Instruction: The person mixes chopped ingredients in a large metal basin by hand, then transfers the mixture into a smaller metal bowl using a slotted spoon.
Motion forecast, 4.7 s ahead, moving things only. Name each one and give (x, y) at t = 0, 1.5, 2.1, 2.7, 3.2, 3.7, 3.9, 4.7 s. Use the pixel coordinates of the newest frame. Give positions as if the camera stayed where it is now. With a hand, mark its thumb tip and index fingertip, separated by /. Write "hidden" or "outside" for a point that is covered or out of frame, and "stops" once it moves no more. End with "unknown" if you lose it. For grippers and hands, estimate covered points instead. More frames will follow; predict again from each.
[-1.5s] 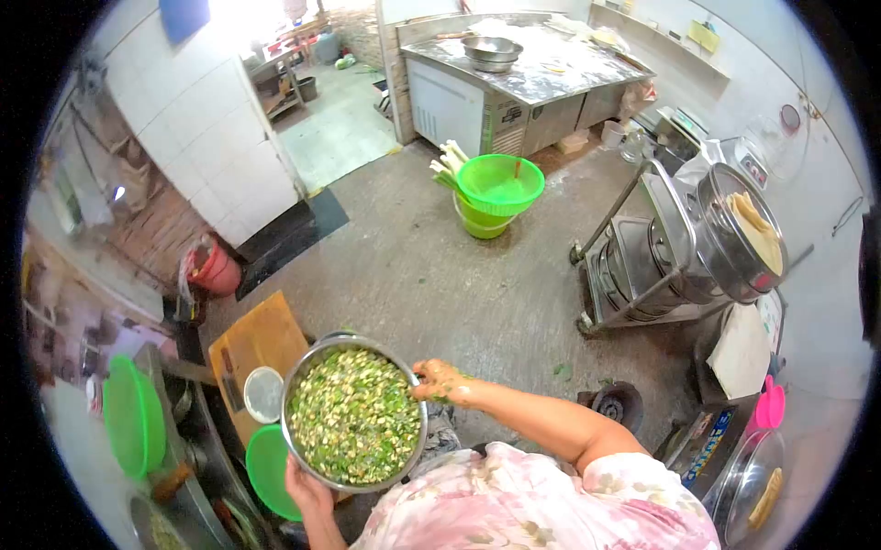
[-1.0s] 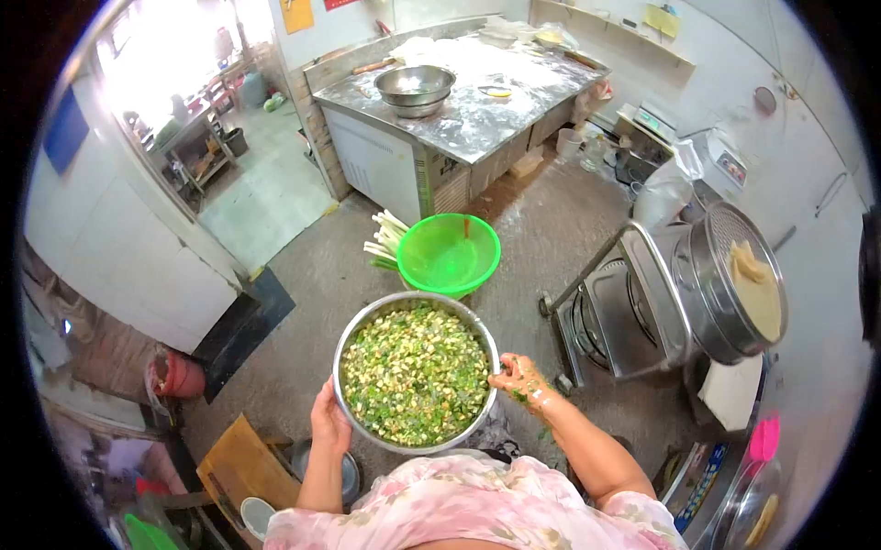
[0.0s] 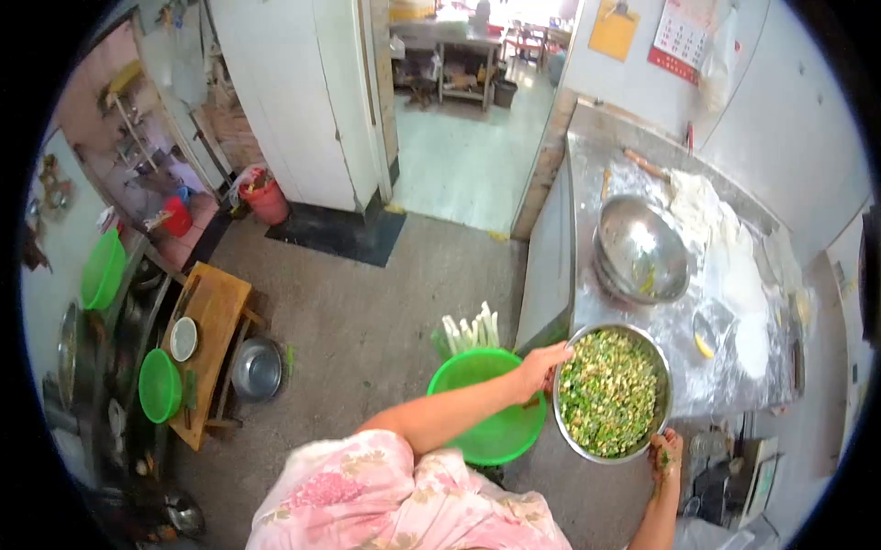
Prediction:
left hand: (570, 349)/(578, 350) (275, 519)/(274, 520) (211, 449)/(214, 453) (178, 369)/(179, 371) (170, 387)/(174, 391) (217, 426)/(219, 432) (229, 451)/(233, 459) (207, 497)/(213, 502)
right hand: (655, 437)/(664, 441) (257, 370)/(262, 374) (228, 293)/(229, 297) (211, 285)/(210, 291) (195, 278)/(196, 282) (237, 276)/(241, 278) (211, 283)/(213, 285) (173, 355)/(176, 356)

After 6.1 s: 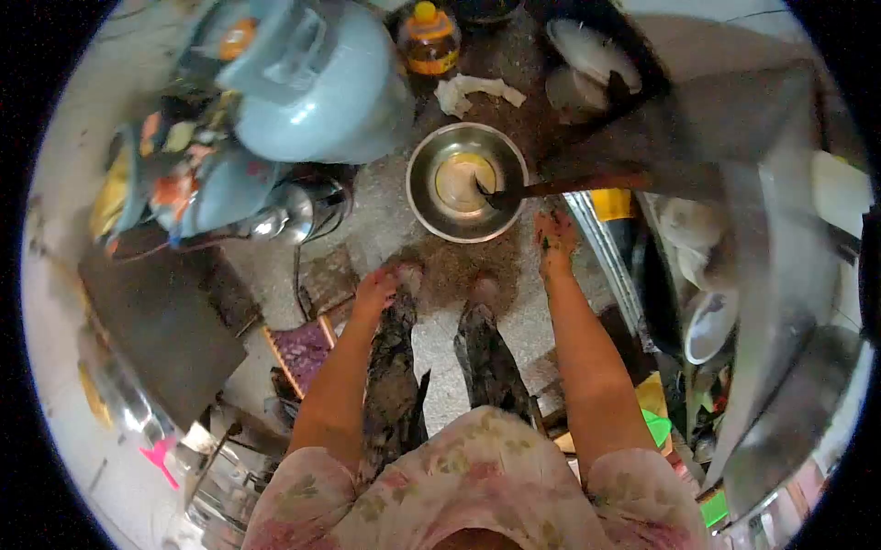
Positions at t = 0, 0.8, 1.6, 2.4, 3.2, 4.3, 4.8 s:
oiled steel mixing bowl: (467, 183) (471, 189) (476, 189) (451, 269) (754, 498) (777, 477) (784, 471)
long wooden-handled spatula: (562, 186) (557, 155) (557, 142) (621, 470) (667, 414) (667, 414) hidden
left hand: (391, 282)/(387, 269) (414, 212)/(410, 206) (425, 208)/(426, 200) (370, 267)/(371, 247) outside outside (752, 549)/(771, 520)
right hand: (538, 212)/(547, 209) (524, 181)/(555, 181) (554, 128)/(561, 135) (611, 445)/(623, 445) (634, 462)/(639, 452) (793, 384)/(805, 372) unknown

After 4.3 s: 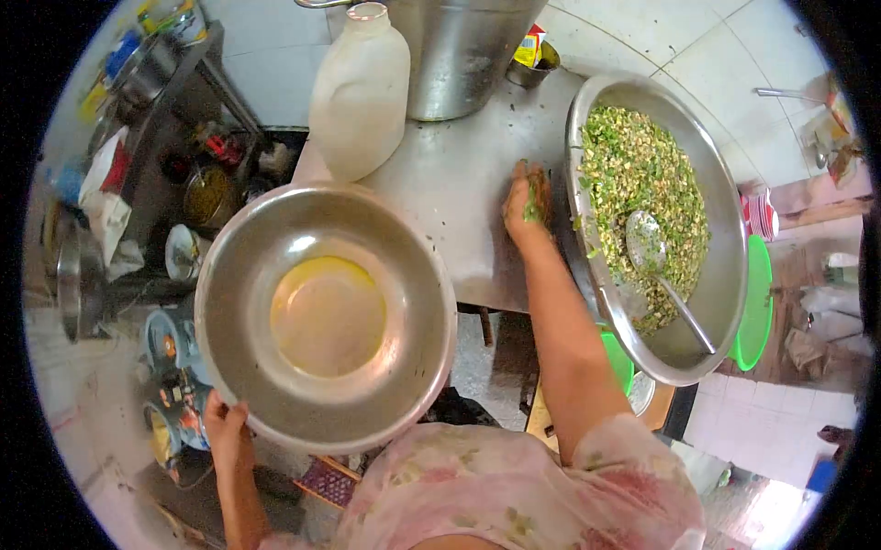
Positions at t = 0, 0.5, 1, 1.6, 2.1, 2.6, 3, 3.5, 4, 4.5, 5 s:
oiled steel mixing bowl: (326, 316) (363, 297) (444, 256) (437, 256) (442, 249) (454, 248) (458, 249) (445, 243) (450, 242) (451, 245) (439, 245)
metal slotted spoon: (658, 272) (658, 272) (662, 277) (684, 228) (625, 225) (683, 245) (609, 235) (625, 278) (669, 257) (625, 230) (692, 234)
left hand: (241, 406)/(236, 385) (258, 362)/(255, 346) (329, 279)/(323, 263) (332, 276)/(329, 259) (340, 261)/(332, 247) (323, 262)/(318, 244) (330, 253)/(320, 228) (325, 273)/(314, 260) (329, 274)/(317, 261) (331, 281)/(316, 263) (335, 284)/(320, 265)
right hand: (519, 191)/(522, 168) (470, 224)/(469, 210) (667, 268)/(662, 281) (687, 217)/(691, 207) (629, 195)/(627, 199) (689, 237)/(692, 238) (619, 225)/(637, 175) (618, 263)/(615, 266) (681, 241)/(683, 250) (656, 190)/(639, 172) (699, 223)/(698, 226)

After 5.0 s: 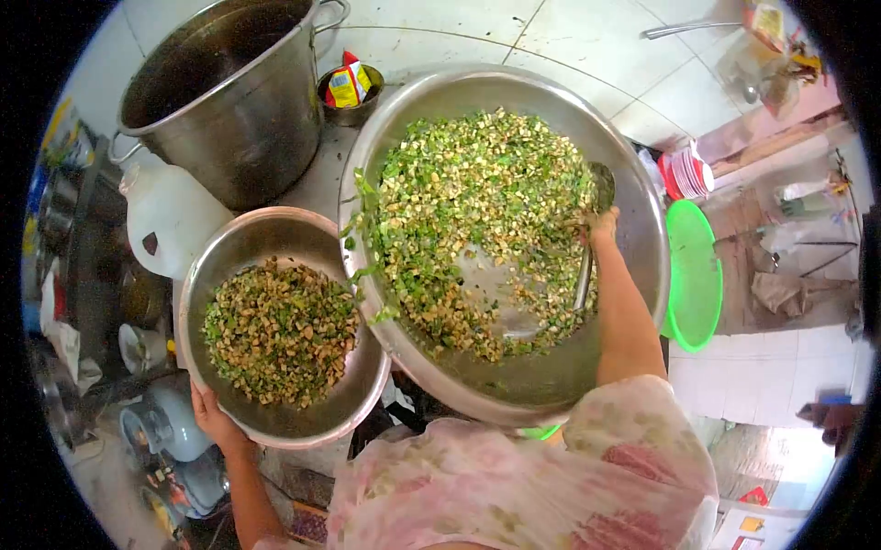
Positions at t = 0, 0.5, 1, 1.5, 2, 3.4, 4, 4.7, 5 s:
oiled steel mixing bowl: (284, 327) (289, 328) (282, 338) (291, 323) (280, 317) (285, 311) stops
metal slotted spoon: (593, 223) (511, 252) (366, 332) (486, 286) (491, 257) (483, 239) (393, 265) (596, 293) (581, 158)
right hand: (597, 209)/(600, 211) (515, 227)/(516, 237) (368, 271)/(353, 235) (481, 277)/(481, 289) (496, 236)/(487, 242) (488, 215)/(487, 223) (385, 223)/(394, 183) (594, 264)/(589, 238) (556, 141)/(566, 131)

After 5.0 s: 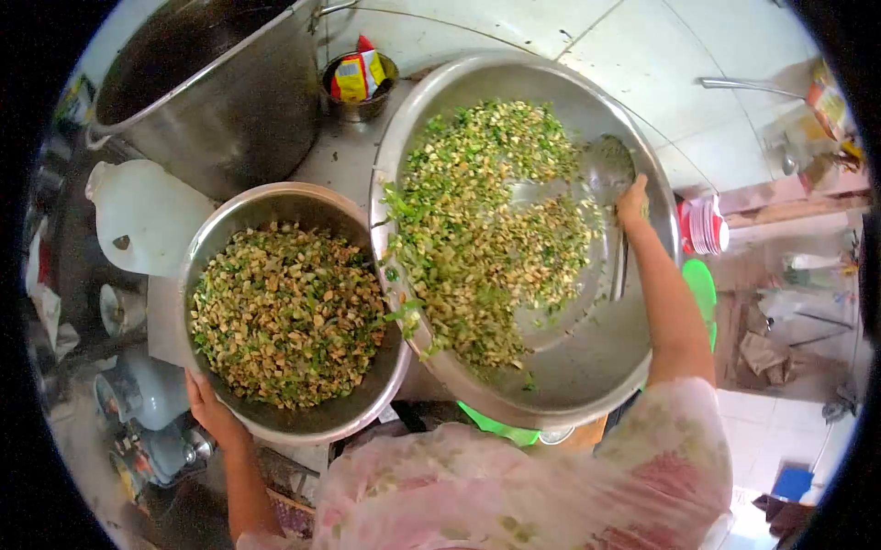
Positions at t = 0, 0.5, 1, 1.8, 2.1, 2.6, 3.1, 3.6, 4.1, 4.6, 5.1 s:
metal slotted spoon: (619, 203) (618, 273) (503, 303) (444, 333) (619, 300) (486, 280) (516, 317) (488, 309) (514, 273) (481, 275) (534, 313)
right hand: (600, 180)/(611, 172) (609, 249)/(615, 234) (511, 284)/(512, 291) (440, 304)/(462, 276) (616, 284)/(626, 274) (488, 260)/(487, 271) (535, 270)/(511, 262) (523, 263)/(492, 244) (513, 246)/(512, 248) (485, 249)/(481, 261) (541, 277)/(542, 298)

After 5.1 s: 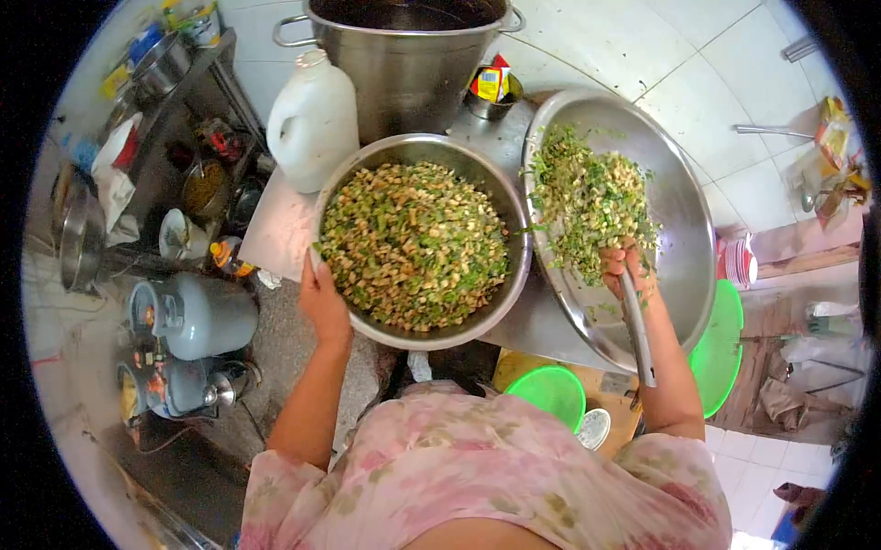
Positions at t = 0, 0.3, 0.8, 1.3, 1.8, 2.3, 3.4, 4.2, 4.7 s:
metal slotted spoon: (618, 258) (555, 241) (463, 240) (356, 217) (328, 211) (345, 198) (365, 180) (300, 227) (317, 215)
left hand: (325, 268)/(313, 251) (323, 276)/(300, 259) (453, 360)/(470, 360) (334, 345)/(325, 324) (335, 338)/(330, 322) (374, 331)/(365, 317) (414, 295)/(394, 289) (331, 351)/(322, 339) (351, 337)/(342, 323)
right hand: (625, 233)/(625, 246) (556, 231)/(564, 216) (476, 218)/(492, 216) (404, 259)/(408, 224) (736, 205)/(702, 154) (547, 128)/(550, 117) (549, 151)/(550, 152) (500, 206)/(498, 186) (555, 190)/(550, 193)

